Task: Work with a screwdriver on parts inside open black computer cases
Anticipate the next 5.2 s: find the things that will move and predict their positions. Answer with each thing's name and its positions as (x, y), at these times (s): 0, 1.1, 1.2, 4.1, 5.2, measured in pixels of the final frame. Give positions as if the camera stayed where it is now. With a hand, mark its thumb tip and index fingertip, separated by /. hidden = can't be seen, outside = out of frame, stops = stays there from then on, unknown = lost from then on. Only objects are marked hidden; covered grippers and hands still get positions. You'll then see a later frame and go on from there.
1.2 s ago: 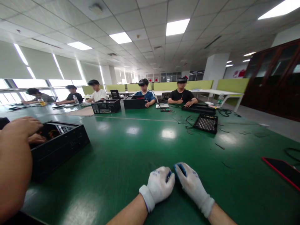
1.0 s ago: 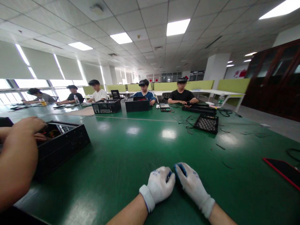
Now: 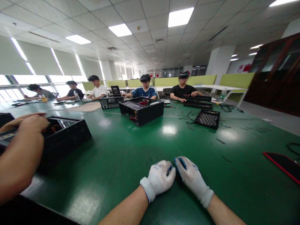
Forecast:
black computer case with red card and colored memory slots: (142, 111) (145, 112) (147, 113) (164, 198) (164, 198)
black square CPU cooler fan: hidden hidden hidden (159, 158) (155, 145)
left hand: (173, 168)/(171, 172) (141, 120)/(139, 118) (142, 121)/(140, 120) (149, 213)/(157, 200) (169, 189)/(173, 173)
right hand: (178, 166)/(174, 161) (176, 160)/(175, 162) (176, 159)/(174, 162) (164, 168)/(163, 151) (155, 157)/(154, 136)

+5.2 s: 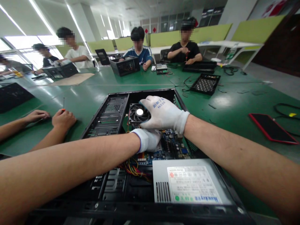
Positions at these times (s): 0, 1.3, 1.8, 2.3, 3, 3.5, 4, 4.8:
black computer case with red card and colored memory slots: (152, 156) (152, 156) (152, 156) (152, 156) (131, 152) (77, 157) (34, 152) (15, 115)
black square CPU cooler fan: (140, 114) (139, 115) (139, 116) (140, 116) (148, 143) stops
left hand: (156, 148)/(161, 136) (156, 145)/(157, 138) (155, 149)/(159, 141) (155, 154)/(157, 149) (116, 202)/(116, 193) (67, 204)/(71, 206) unknown
right hand: (141, 125)/(141, 105) (141, 126)/(142, 108) (141, 127)/(143, 110) (142, 127)/(146, 112) unknown

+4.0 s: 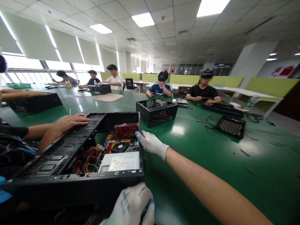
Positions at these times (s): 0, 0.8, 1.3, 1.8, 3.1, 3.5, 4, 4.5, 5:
black computer case with red card and colored memory slots: (94, 157) (98, 122) stops
black computer case with dark motherboard: (157, 111) (157, 111) (155, 111) (155, 113) (185, 168) (193, 186) (199, 190) (197, 186) (201, 192)
dark round CPU cooler fan: hidden hidden hidden hidden (179, 153) (179, 153) (175, 165) (184, 158) (192, 155)
right hand: (138, 135)/(139, 136) (154, 120)/(159, 116) (150, 116)/(155, 108) (149, 117)/(154, 112) outside/(231, 200) outside (183, 182)/(182, 169) (193, 178)/(190, 175) (196, 160)/(194, 158)

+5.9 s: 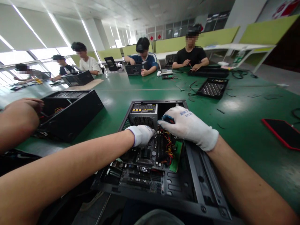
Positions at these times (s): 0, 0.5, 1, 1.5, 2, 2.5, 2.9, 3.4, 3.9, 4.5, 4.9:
black computer case with dark motherboard: (158, 155) (158, 155) (158, 155) (158, 155) (158, 155) (154, 152) (99, 133) (62, 120) stops
dark round CPU cooler fan: (167, 121) (168, 122) (168, 122) (168, 123) (170, 120) (166, 127) hidden hidden hidden hidden hidden
left hand: (147, 144)/(152, 137) (148, 140)/(151, 137) (147, 142)/(149, 138) (147, 143)/(150, 138) (149, 147)/(152, 133) (156, 136)/(149, 139) (128, 177)/(130, 169) (136, 156)/(137, 157) (147, 147)/(146, 150) (139, 111)/(141, 110) (141, 113)/(143, 112)
right hand: (160, 122)/(165, 120) (160, 123)/(165, 120) (160, 123)/(165, 120) (160, 123)/(165, 120) (163, 121)/(166, 117) (194, 132)/(188, 122) unknown

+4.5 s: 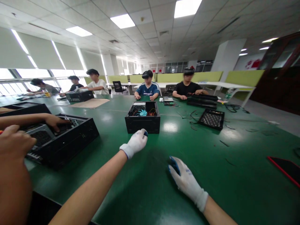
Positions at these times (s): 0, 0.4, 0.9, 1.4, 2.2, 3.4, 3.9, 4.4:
black computer case with green motherboard: (143, 117) (143, 117) (143, 117) (143, 117) (146, 127) (156, 185) (161, 192) (163, 195)
turquoise CPU cooler fan: (142, 113) (142, 113) (142, 113) (142, 113) (142, 113) (142, 113) (153, 164) (176, 154)
left hand: (144, 137)/(147, 135) (146, 139)/(148, 138) (140, 130)/(141, 129) (139, 121)/(140, 115) (143, 133)/(143, 129) outside outside outside
right hand: (171, 166)/(170, 158) (170, 166)/(170, 158) (170, 166)/(170, 158) (170, 167)/(170, 158) (173, 164)/(173, 155) outside (157, 162)/(162, 160) (169, 150)/(177, 152)

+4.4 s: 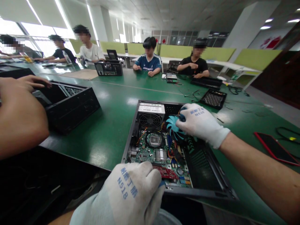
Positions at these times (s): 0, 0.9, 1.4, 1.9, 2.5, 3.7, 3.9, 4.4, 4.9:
turquoise CPU cooler fan: (176, 127) (172, 120) (170, 119) (169, 119) stops
left hand: (160, 184)/(154, 191) (161, 183)/(156, 188) (164, 140)/(163, 136) (156, 141)/(159, 134) (154, 143)/(156, 136) (156, 142)/(157, 137) (156, 142)/(157, 136) (155, 143)/(156, 136) (155, 146)/(157, 137)
right hand: (175, 120)/(182, 122) (175, 115)/(180, 114) (178, 116)/(181, 118) stops

